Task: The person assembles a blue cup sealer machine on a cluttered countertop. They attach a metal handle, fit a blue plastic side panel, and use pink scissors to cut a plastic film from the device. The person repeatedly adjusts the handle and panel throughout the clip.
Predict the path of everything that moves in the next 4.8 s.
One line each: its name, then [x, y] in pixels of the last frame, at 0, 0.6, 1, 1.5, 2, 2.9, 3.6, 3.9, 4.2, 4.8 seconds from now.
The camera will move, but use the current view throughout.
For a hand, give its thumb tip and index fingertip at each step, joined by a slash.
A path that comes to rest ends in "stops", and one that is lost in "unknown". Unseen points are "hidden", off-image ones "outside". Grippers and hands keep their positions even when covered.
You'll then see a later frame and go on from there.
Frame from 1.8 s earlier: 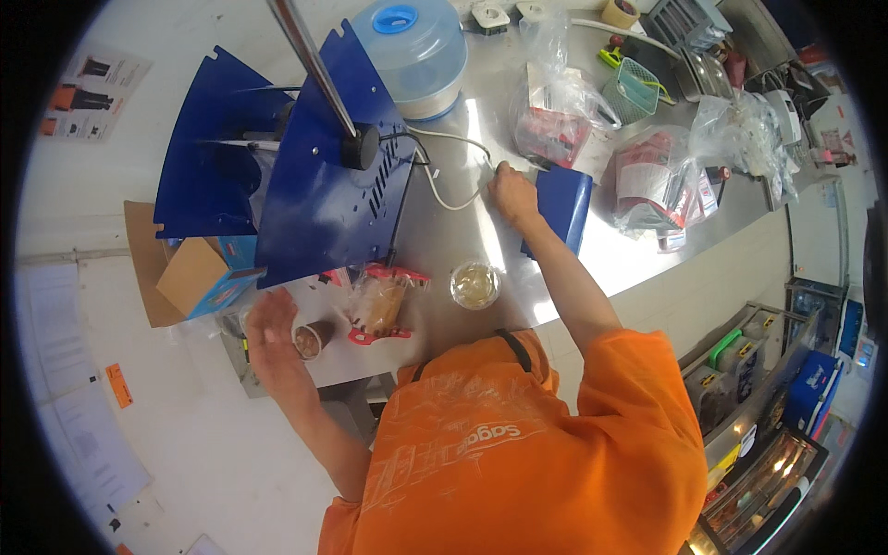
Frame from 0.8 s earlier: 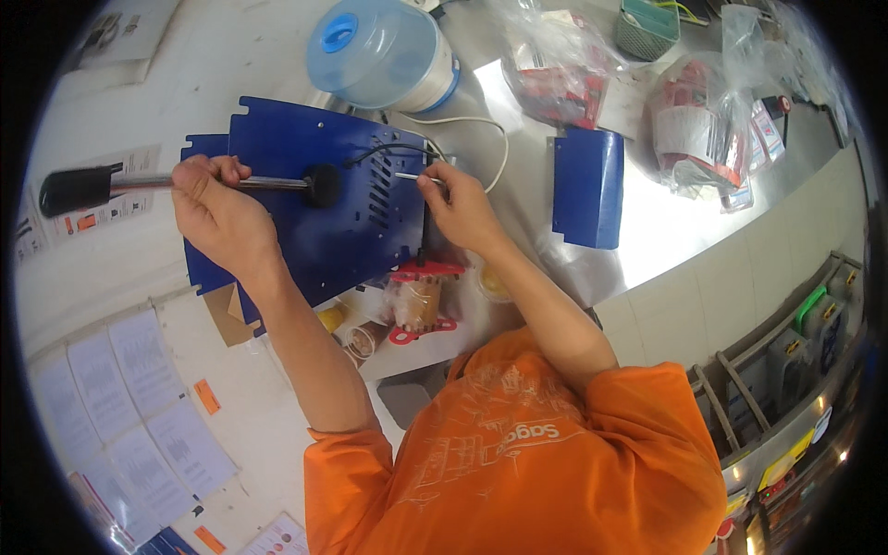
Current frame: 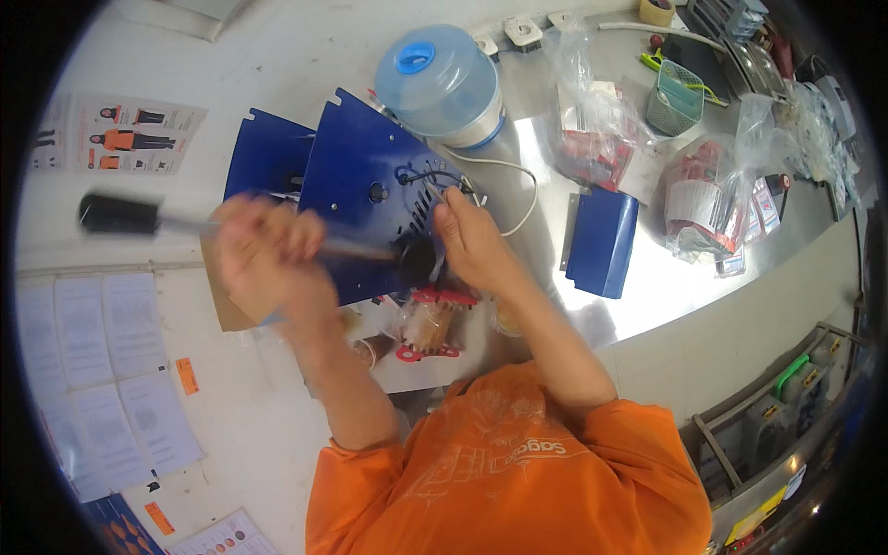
metal lever handle with black grip: [257, 234] [276, 340] [285, 325] [286, 327] [279, 322] [287, 318] [244, 391] [362, 277] [482, 221] [513, 266]
small metal pin: [424, 200] [400, 196] [392, 194] hidden hidden hidden hidden hidden hidden hidden
left hand: [226, 221]/[251, 210] [263, 300]/[271, 294] [295, 282]/[298, 292] [300, 284]/[299, 295] [307, 284]/[307, 296] [324, 284]/[324, 284] [244, 376]/[298, 380] [370, 269]/[358, 255] [520, 196]/[487, 181] [533, 263]/[512, 252]
right hand: [423, 219]/[437, 210] [408, 202]/[418, 197] [416, 208]/[411, 197] [410, 202]/[413, 192] [399, 185]/[416, 207] [406, 176]/[418, 195] [521, 216]/[530, 207] [461, 268]/[456, 228] [419, 221]/[427, 173] [415, 219]/[431, 164]

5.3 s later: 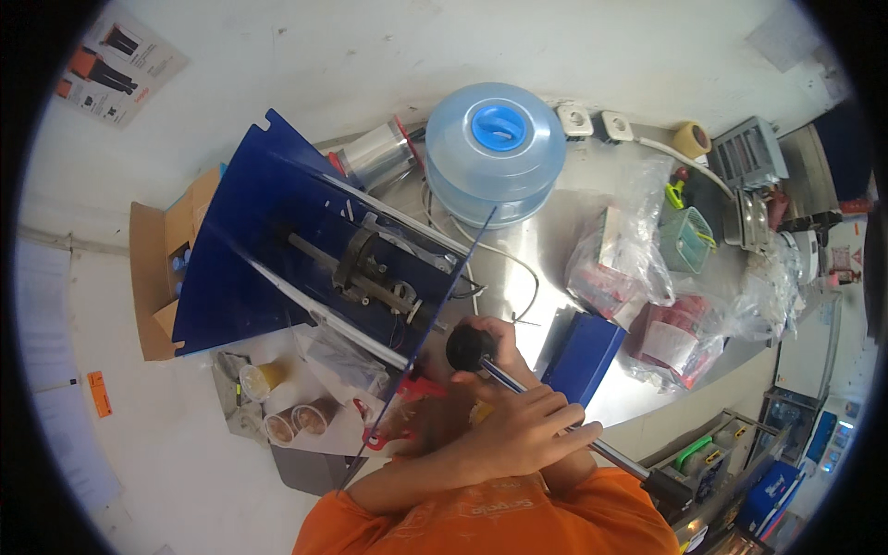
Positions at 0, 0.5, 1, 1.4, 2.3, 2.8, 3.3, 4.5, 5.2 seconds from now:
metal lever handle with black grip: [572, 425] [597, 394] [610, 412] [622, 274] outside [373, 499] [387, 499] [575, 436] [629, 142]
left hand: [570, 441]/[595, 424] [617, 417]/[652, 381] [592, 413]/[625, 400] [547, 397]/[545, 343] [434, 477]/[432, 466] [428, 471]/[419, 462] [430, 474]/[389, 469] [425, 452]/[425, 467] [432, 447]/[435, 457]
right hand: [446, 380]/[477, 321] [458, 367]/[480, 297] [445, 350]/[482, 289] [460, 340]/[491, 296] outside [341, 533]/[355, 531] [342, 544]/[362, 542] unknown

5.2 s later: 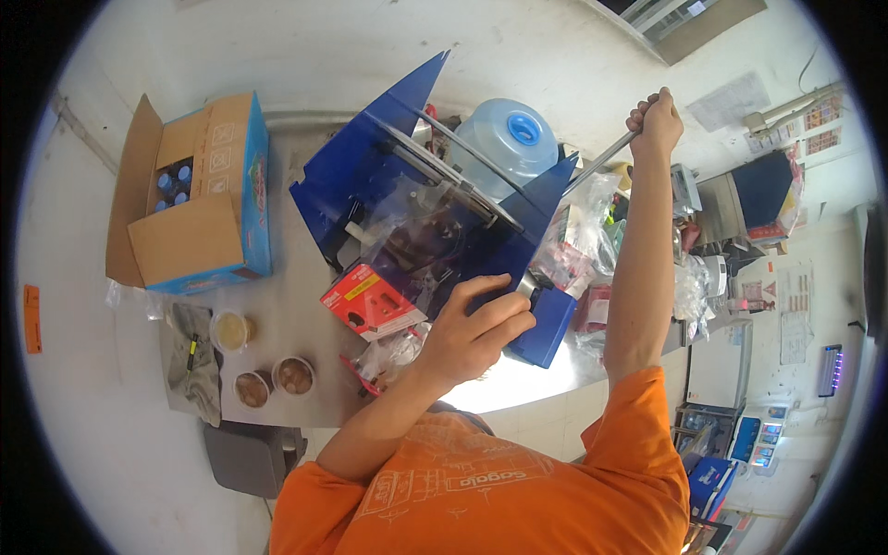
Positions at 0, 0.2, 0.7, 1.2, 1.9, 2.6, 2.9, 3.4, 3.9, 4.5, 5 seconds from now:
metal lever handle with black grip: [610, 153] [601, 155] [604, 163] [498, 352] [461, 333] hidden hidden hidden hidden hidden hidden
left hand: [508, 327]/[528, 318] [509, 327]/[526, 321] [500, 319]/[519, 316] [463, 365]/[464, 355] [445, 340]/[436, 338] [477, 290]/[467, 262] [488, 291]/[483, 260] [475, 385]/[469, 368] [491, 303]/[509, 300] [492, 295]/[507, 296] [487, 297]/[507, 291]
right hand: [662, 90]/[650, 99] [643, 96]/[634, 103] [668, 88]/[661, 100] [449, 481]/[470, 450] [460, 356]/[452, 361] [470, 267]/[462, 269] [487, 230]/[480, 230] [507, 216]/[502, 217] [507, 197]/[504, 201] [504, 203]/[504, 205] [498, 198]/[497, 201]

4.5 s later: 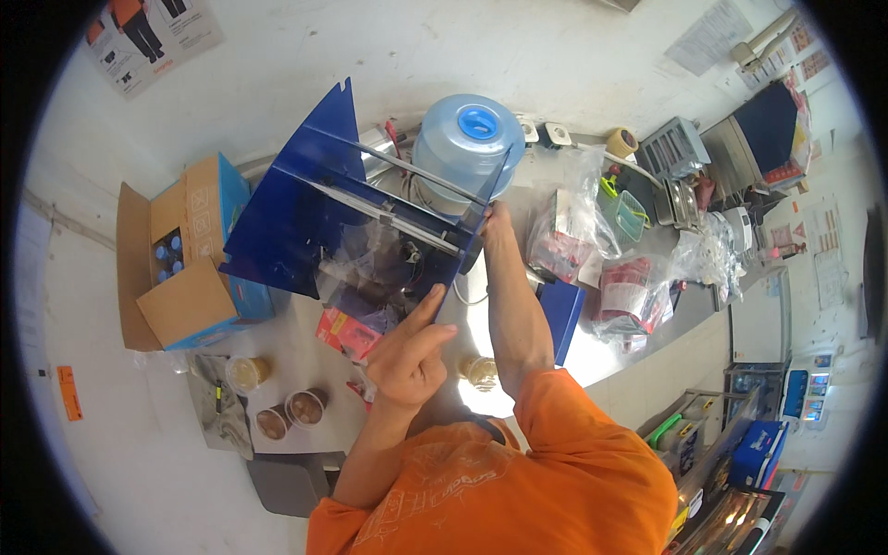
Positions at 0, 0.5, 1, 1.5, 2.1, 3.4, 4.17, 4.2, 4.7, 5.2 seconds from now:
metal lever handle with black grip: hidden hidden hidden hidden [498, 287] [582, 213] [563, 273] [569, 291] [462, 400] [453, 412]
left hand: [437, 324]/[450, 325] [437, 324]/[450, 318] [443, 321]/[451, 312] [468, 358]/[446, 326] [491, 322]/[474, 291] [668, 211]/[632, 168] [539, 304]/[556, 251] [514, 315]/[527, 270] [454, 324]/[466, 308] [456, 333]/[469, 314]
right hand: [491, 198]/[491, 201] [483, 195]/[482, 198] [479, 188]/[472, 190] [465, 252]/[463, 250] [513, 282]/[542, 248] [474, 257]/[480, 224] [725, 202]/[629, 150] [739, 232]/[638, 207] [455, 521]/[462, 502] [416, 520]/[429, 504]

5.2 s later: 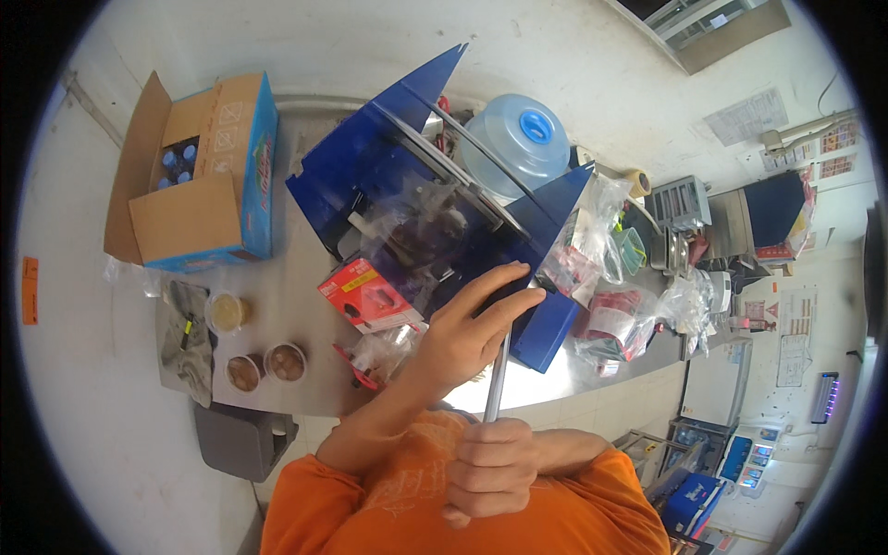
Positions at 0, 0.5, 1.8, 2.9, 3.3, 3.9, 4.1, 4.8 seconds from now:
metal lever handle with black grip: [497, 386] [487, 391] [480, 386] [612, 161] [606, 169] [627, 200] [615, 198] [611, 183]
left hand: [509, 310]/[537, 292] [481, 387]/[485, 374] [463, 377]/[459, 375] [345, 277]/[348, 269] [319, 278]/[322, 274] [321, 284]/[324, 278] [359, 299]/[356, 288] [481, 308]/[481, 265]
right hand: [440, 499]/[453, 481] [422, 488]/[435, 475] [414, 473]/[429, 464] [658, 104]/[644, 115] [662, 111]/[648, 122] [776, 181]/[748, 153] [741, 154]/[713, 152] [606, 173]/[608, 175]

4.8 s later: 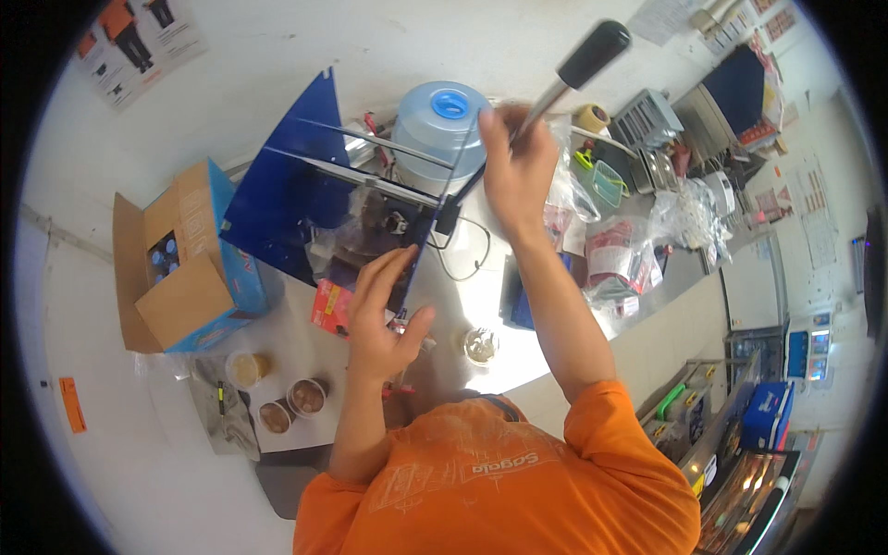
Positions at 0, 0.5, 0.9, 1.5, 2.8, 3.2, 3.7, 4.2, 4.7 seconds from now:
blue cup sealer machine: [340, 211] [349, 206] [346, 204] [355, 202] [345, 226] [334, 252] stops
metal lever handle with black grip: [527, 125] [547, 147] [551, 129] [522, 123] [514, 134] [511, 123] stops
plastic film roll with red holders: [392, 359] [392, 359] [392, 359] [392, 359] [392, 359] [392, 359] [394, 366] [360, 413] [316, 211]
left hand: [416, 289]/[402, 250] [264, 144]/[278, 144] [264, 146]/[275, 153] [257, 144]/[276, 154] [265, 158]/[284, 120] [257, 303]/[259, 294] [390, 381]/[386, 369] [306, 466]/[287, 405] [206, 220]/[226, 166]
right hand: [485, 118]/[495, 119] [457, 200]/[450, 198] [478, 197]/[459, 179] [458, 202]/[450, 184] [411, 292]/[455, 217] [426, 325]/[454, 291] [405, 351]/[415, 329] [412, 438]/[427, 383] [376, 253]/[426, 179]

